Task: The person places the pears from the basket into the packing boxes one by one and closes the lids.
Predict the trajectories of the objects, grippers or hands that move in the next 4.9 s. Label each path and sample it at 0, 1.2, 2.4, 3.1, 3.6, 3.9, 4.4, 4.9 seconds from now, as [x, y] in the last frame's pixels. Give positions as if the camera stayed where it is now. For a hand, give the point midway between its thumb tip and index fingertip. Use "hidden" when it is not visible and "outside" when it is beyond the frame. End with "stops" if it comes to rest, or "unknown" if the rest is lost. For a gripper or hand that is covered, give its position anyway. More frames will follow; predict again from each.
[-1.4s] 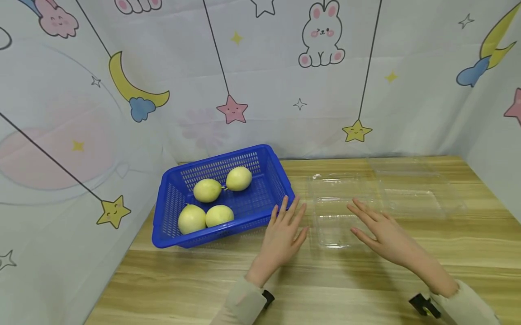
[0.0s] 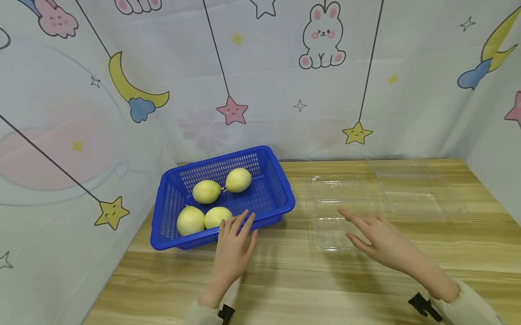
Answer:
left hand: [251, 222] [176, 222] [159, 216] [160, 217] [159, 217] [161, 217] [166, 216] [168, 215]
right hand: [338, 221] [326, 216] [312, 208] [296, 207] [284, 205] [279, 206] [269, 205] [262, 206]

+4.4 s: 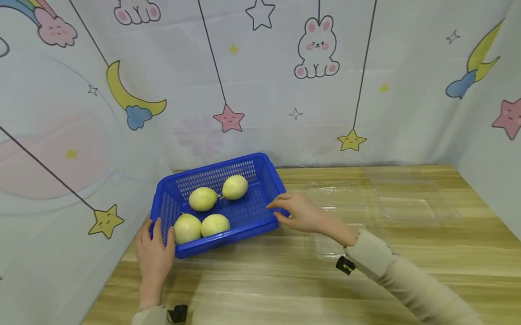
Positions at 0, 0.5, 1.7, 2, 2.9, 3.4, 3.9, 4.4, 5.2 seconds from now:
right hand: [266, 211] [259, 212] [242, 213] [238, 212] [228, 213] [225, 215] [223, 215] [220, 215] [217, 217]

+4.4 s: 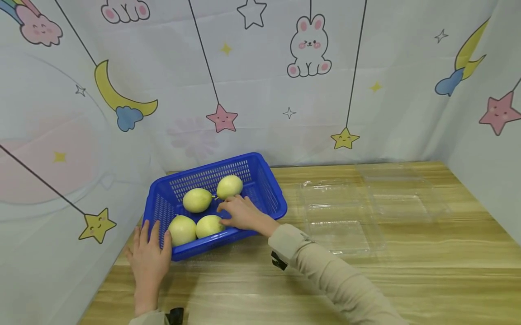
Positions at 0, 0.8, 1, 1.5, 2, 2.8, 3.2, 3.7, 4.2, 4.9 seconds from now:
right hand: [215, 216] [212, 218] [212, 219] [208, 221] [204, 224] [209, 227] [208, 228] [208, 226] stops

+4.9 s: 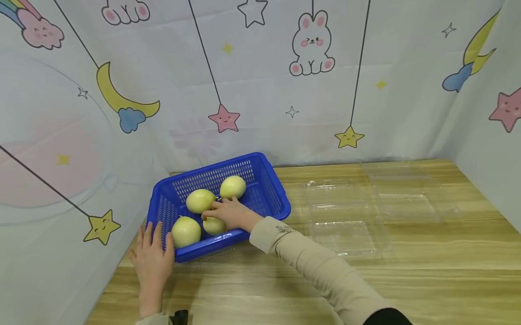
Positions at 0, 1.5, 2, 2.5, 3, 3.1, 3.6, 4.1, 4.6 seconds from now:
pale yellow pear: [215, 225] [222, 223] [223, 218] [229, 212] [231, 212] [231, 212] [236, 209] [242, 204] [250, 199]
right hand: [209, 223] [214, 223] [215, 220] [223, 217] [225, 215] [224, 216] [229, 213] [235, 209] [244, 204]

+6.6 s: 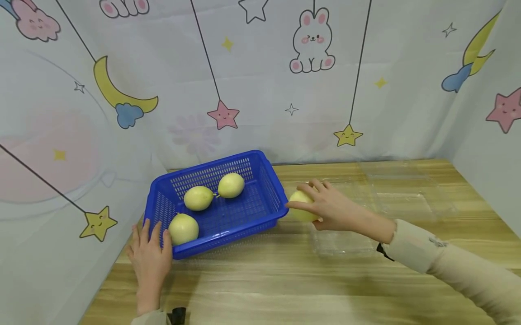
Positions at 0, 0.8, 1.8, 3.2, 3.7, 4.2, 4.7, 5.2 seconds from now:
pale yellow pear: [304, 207] [314, 215] [325, 226] [327, 230] [328, 233] stops
right hand: [294, 213] [304, 221] [313, 229] [314, 229] [315, 228] [315, 226] [316, 223] [318, 221]

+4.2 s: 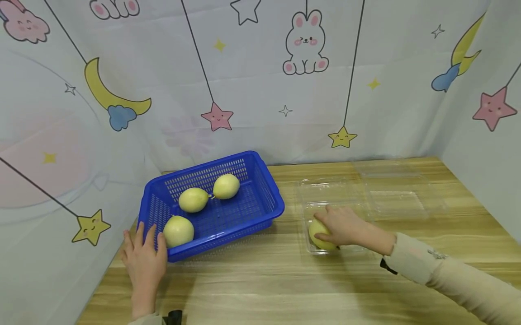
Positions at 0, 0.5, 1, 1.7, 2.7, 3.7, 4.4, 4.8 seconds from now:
right hand: [310, 225] [311, 223] [313, 221] [309, 207] [288, 190] [263, 182] [241, 177] [235, 172]

